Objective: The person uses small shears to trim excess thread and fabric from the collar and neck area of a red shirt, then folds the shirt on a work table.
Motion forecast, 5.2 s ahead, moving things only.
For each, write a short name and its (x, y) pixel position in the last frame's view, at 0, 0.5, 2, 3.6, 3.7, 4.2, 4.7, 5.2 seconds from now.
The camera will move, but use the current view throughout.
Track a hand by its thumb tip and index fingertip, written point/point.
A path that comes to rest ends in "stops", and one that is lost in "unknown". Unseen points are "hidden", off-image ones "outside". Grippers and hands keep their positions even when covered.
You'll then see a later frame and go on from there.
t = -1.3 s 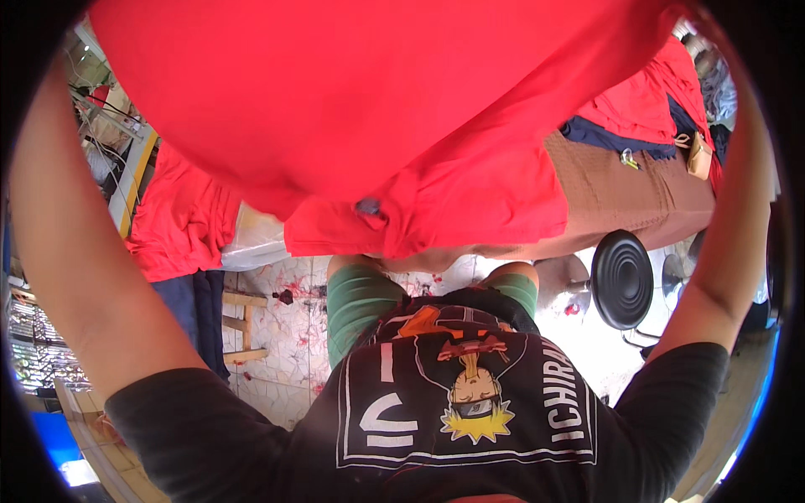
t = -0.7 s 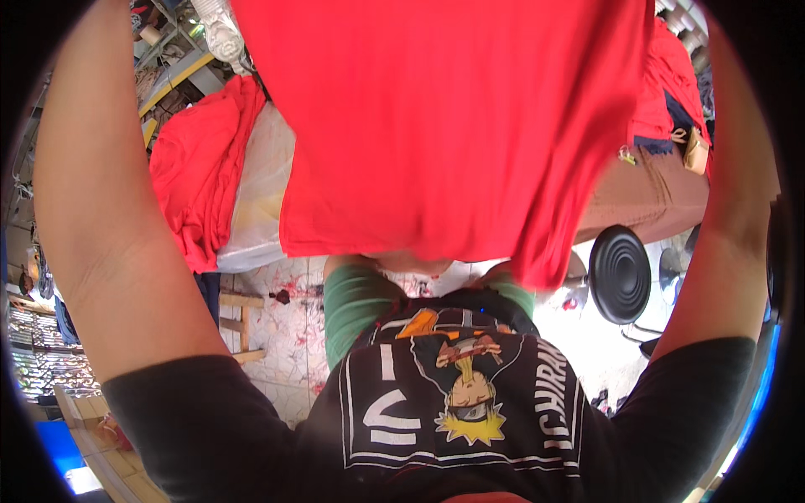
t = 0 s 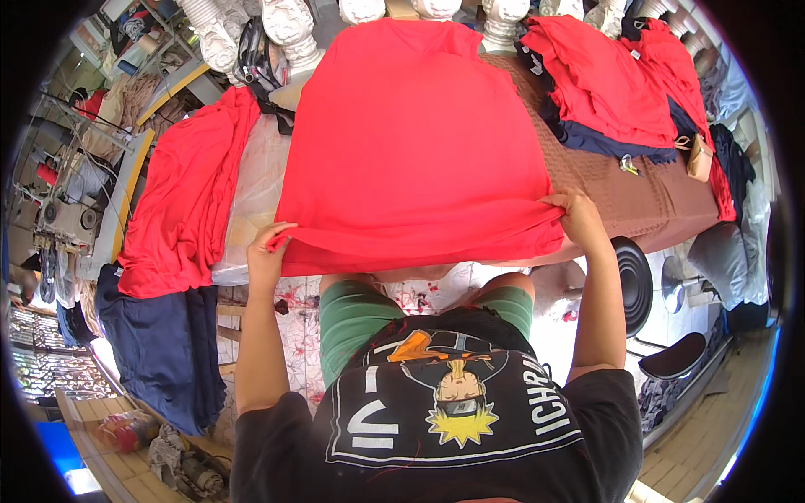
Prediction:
red shirt: (415, 157) (346, 230) stops
red shirt: (189, 189) (189, 189) (189, 189) (404, 164) (370, 167) (447, 190) stops
left hand: (285, 237)/(288, 223) (308, 218)/(306, 208) (322, 213)/(318, 200) (249, 74)/(242, 74) (270, 73)/(263, 71) (495, 340)/(516, 330) (485, 347)/(500, 345) (486, 347)/(503, 346)
right hand: (561, 213)/(545, 199) (521, 215)/(520, 181) (557, 396)/(527, 385) (523, 179)/(523, 165) (532, 207)/(528, 199) (529, 369)/(535, 363) (517, 345)/(520, 334) (499, 319)/(494, 314)

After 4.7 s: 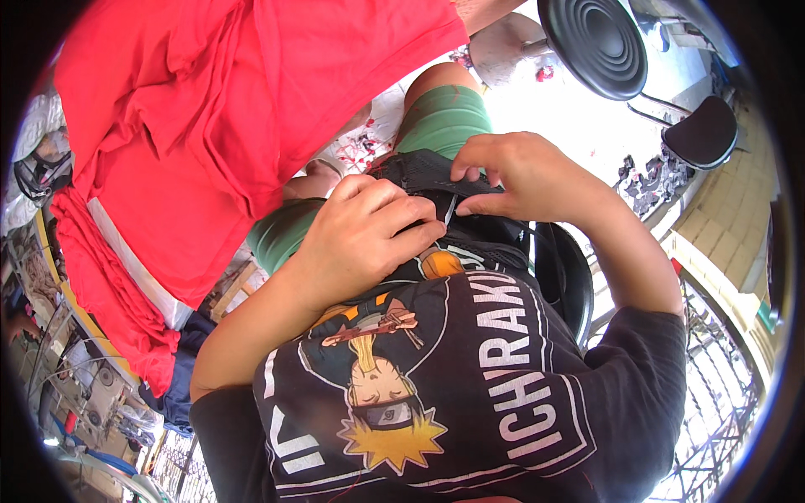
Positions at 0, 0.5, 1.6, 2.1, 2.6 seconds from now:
left hand: (414, 244)/(433, 229) (415, 243)/(440, 229) (404, 280)/(431, 260) (353, 229)/(347, 208) (263, 164)/(229, 155)
right hand: (469, 202)/(467, 179) (422, 172)/(412, 168) (399, 145)/(395, 138) (397, 177)/(374, 189) (397, 144)/(376, 134)

